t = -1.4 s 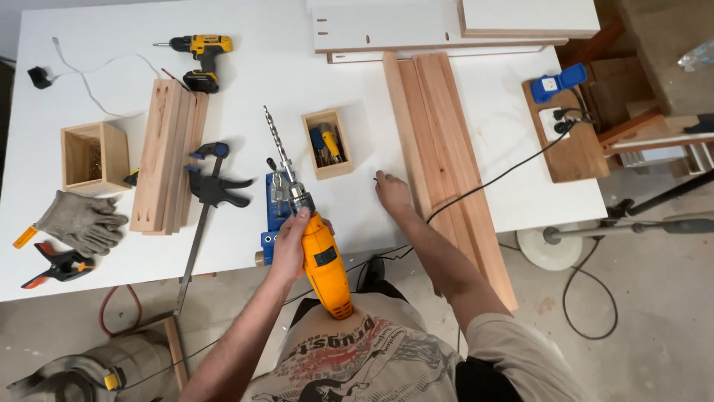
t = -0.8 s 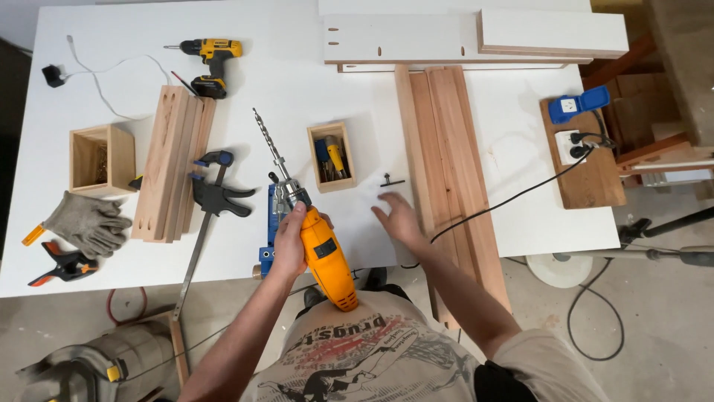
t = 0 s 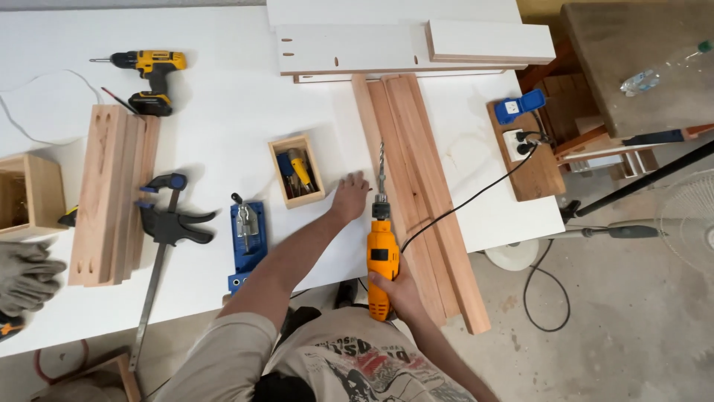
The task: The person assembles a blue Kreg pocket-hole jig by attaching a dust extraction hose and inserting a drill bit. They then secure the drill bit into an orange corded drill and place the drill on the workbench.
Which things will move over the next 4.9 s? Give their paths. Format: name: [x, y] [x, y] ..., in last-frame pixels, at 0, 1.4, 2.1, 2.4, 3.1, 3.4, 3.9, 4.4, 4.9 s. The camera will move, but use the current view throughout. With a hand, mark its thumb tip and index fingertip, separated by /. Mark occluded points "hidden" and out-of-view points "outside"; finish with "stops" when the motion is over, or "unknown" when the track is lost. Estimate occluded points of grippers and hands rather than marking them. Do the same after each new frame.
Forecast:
orange corded drill: [383, 255] [345, 197] [352, 205] stops
small wooden box of tools: [297, 171] [297, 171] [319, 252] [317, 347] [257, 301] hidden hidden hidden hidden
left hand: [362, 196]/[364, 184] [293, 184]/[277, 190] [310, 278]/[293, 264] [305, 367]/[294, 347] outside/[258, 395] outside [263, 378]/[266, 369] [213, 319]/[252, 294] [238, 336]/[230, 278]
right hand: [365, 275]/[381, 252] [334, 209]/[362, 182] [329, 277]/[340, 263] [318, 380]/[330, 359] [266, 289]/[269, 286] [255, 292]/[259, 288] [265, 359]/[266, 369] outside/[228, 340] [260, 327]/[268, 277]

